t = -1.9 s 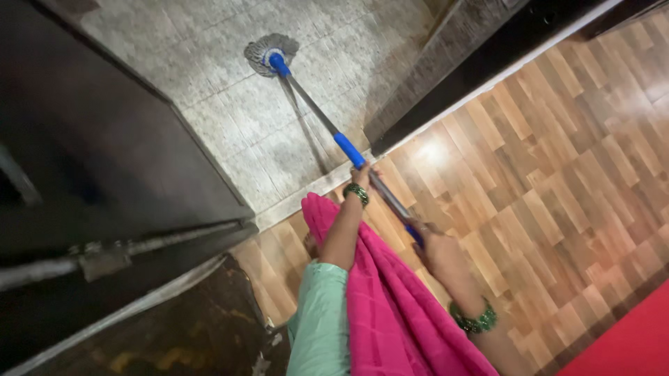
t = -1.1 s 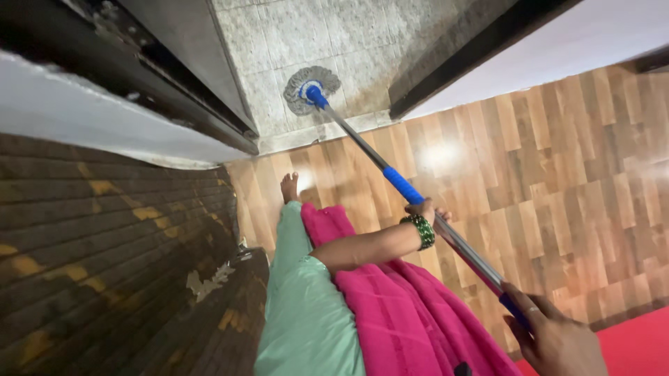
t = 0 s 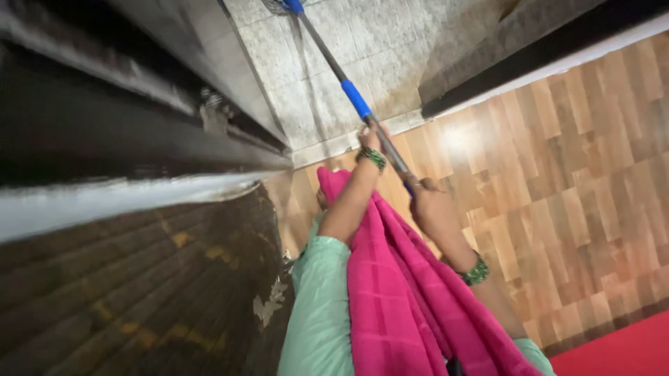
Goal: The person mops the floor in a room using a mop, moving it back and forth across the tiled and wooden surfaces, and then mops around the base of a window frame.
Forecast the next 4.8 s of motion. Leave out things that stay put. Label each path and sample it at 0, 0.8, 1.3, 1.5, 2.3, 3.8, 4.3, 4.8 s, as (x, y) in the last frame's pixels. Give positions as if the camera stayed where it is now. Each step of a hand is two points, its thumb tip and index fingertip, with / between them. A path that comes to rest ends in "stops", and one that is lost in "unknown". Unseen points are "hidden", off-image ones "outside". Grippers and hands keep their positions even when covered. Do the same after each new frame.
spin mop with blue and steel handle: (355, 100) (407, 194) (358, 103) (332, 82) (396, 200) (371, 135) (439, 235) (434, 215)
left hand: (376, 114)/(375, 119) (466, 229)/(470, 234) (397, 138)/(400, 143) (364, 112)/(366, 118) (458, 230)/(458, 234) (403, 164)/(385, 155) (481, 260)/(466, 255) (474, 242)/(470, 242)
right hand: (417, 196)/(405, 175) (531, 336)/(527, 296) (416, 200)/(423, 169) (383, 181)/(378, 147) (523, 327)/(502, 291) (431, 246)/(430, 213) outside/(539, 349) (551, 367)/(552, 332)

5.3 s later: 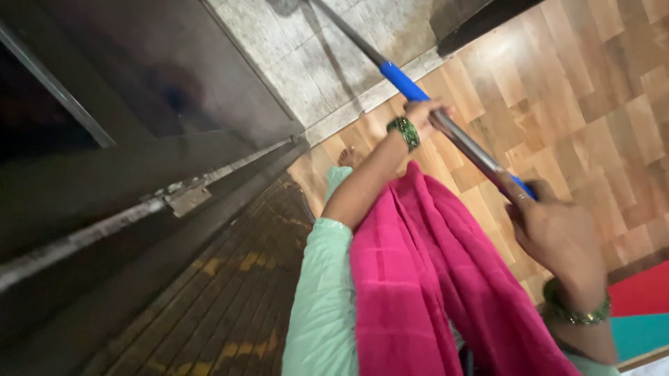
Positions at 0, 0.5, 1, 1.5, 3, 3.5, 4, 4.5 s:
spin mop with blue and steel handle: (403, 84) (403, 84) (486, 154) (505, 146) (470, 88) (516, 140) (449, 139) (364, 55)
left hand: (442, 100)/(441, 99) (442, 99)/(420, 96) (539, 174)/(515, 165) (552, 172)/(533, 166) (500, 113)/(478, 104) (570, 150)/(562, 152) (491, 156)/(474, 154) (399, 60)/(390, 61)
right hand: (511, 207)/(502, 174) (513, 214)/(507, 179) (668, 312)/(663, 269) outside (551, 222)/(562, 194) outside (618, 264)/(615, 222) (450, 160)/(450, 117)

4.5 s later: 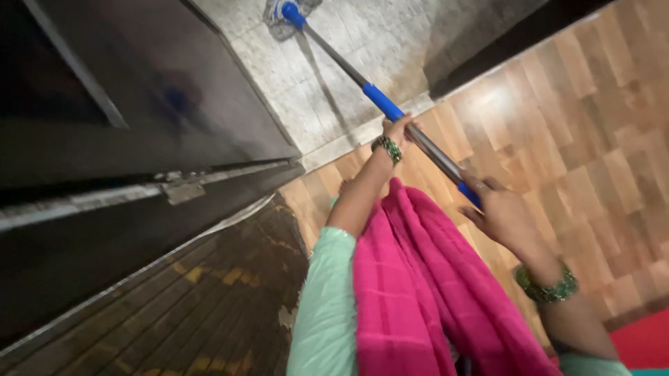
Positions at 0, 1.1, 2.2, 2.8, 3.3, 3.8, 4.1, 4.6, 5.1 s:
spin mop with blue and steel handle: (384, 103) (455, 224) (311, 125) (454, 215) (464, 228) (424, 145) (387, 126) (444, 181) (499, 244)
left hand: (414, 110)/(405, 110) (505, 228)/(506, 234) (333, 136)/(320, 133) (512, 225)/(513, 227) (520, 251)/(517, 252) (459, 160)/(457, 164) (422, 139)/(411, 138) (489, 201)/(473, 194) (553, 278)/(550, 278)
right hand: (461, 208)/(462, 168) (629, 368)/(610, 329) (377, 232)/(362, 199) (609, 348)/(587, 304) outside/(617, 354) (524, 271)/(516, 232) (459, 251)/(458, 214) (560, 325)/(558, 283) outside

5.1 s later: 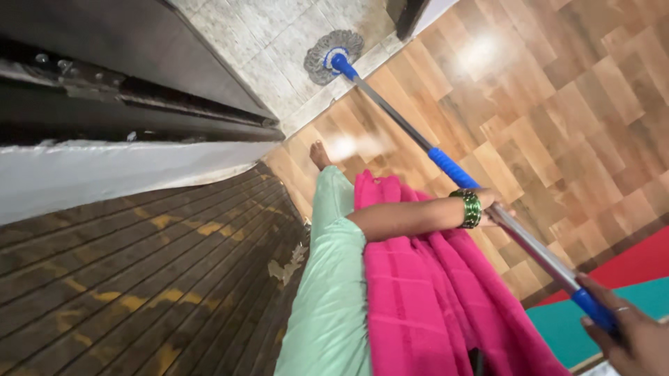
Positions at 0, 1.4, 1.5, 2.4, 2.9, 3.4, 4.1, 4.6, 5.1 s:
spin mop with blue and steel handle: (453, 170) (423, 75) (432, 94) (448, 64) outside (446, 16) (469, 160) (409, 49) outside
left hand: (507, 200)/(505, 201) (453, 107)/(445, 103) (464, 122)/(445, 114) (479, 98)/(471, 97) (425, 11)/(424, 10) (466, 47)/(460, 49) (509, 180)/(471, 173) (437, 74)/(435, 77) (369, 20)/(352, 16)
right hand: (584, 323)/(585, 281) (487, 203)/(489, 172) (501, 225)/(501, 192) (511, 187)/(517, 155) (452, 96)/(451, 71) (491, 133)/(491, 107) (592, 304)/(576, 249) (476, 166)/(477, 122) (406, 108)/(400, 61)

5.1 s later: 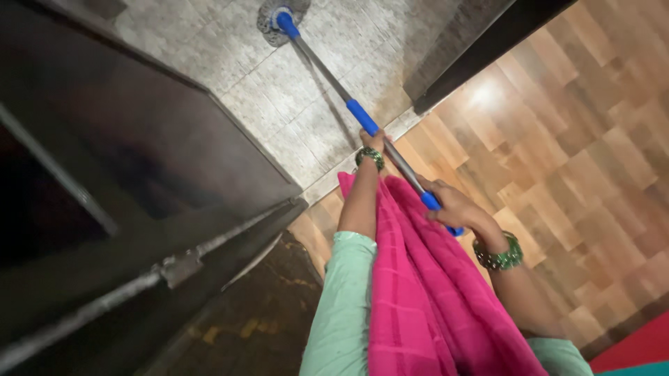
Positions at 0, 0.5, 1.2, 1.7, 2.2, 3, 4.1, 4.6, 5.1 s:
spin mop with blue and steel handle: (363, 118) (439, 198) (462, 231) (374, 165) (324, 161) (448, 250) (362, 203) (480, 280) (440, 214)
left hand: (384, 125)/(368, 121) (468, 205)/(442, 196) (508, 248)/(472, 237) (410, 170)/(384, 164) (352, 165)/(333, 157) (500, 251)/(501, 252) (379, 205)/(376, 202) (486, 286)/(487, 288) (440, 217)/(440, 219)
right hand: (428, 217)/(418, 175) (575, 318)/(549, 281) outside/(647, 335) (494, 258)/(480, 219) (411, 245)/(392, 218) outside/(595, 331) (460, 308)/(444, 275) outside (548, 360)/(536, 316)

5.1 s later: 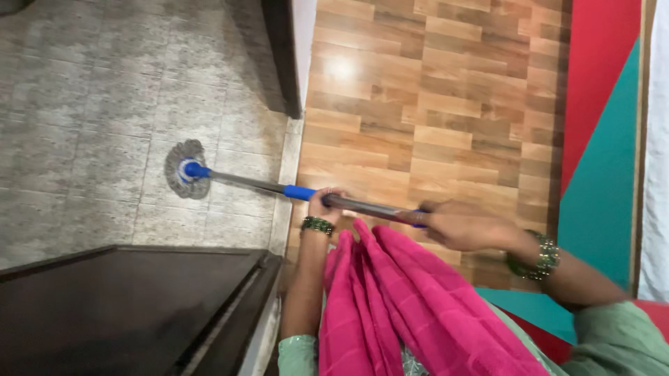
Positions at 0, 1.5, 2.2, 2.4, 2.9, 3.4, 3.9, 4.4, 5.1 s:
spin mop with blue and steel handle: (301, 193) (358, 200) (227, 174) (242, 169) (348, 184) (378, 189) (294, 178) (197, 206) (347, 220)
left hand: (326, 186)/(329, 187) (395, 189)/(396, 193) (263, 158)/(263, 162) (280, 153)/(281, 155) (384, 168)/(379, 169) (410, 174)/(400, 181) (334, 151)/(328, 153) (233, 185)/(222, 192) (381, 193)/(366, 200)
right hand: (429, 236)/(399, 212) (499, 267)/(473, 231) (324, 240)/(312, 220) (340, 246)/(327, 222) (487, 252)/(470, 219) (572, 229)/(537, 197) (421, 224)/(389, 185) (309, 240)/(282, 217) (520, 217)/(477, 193)

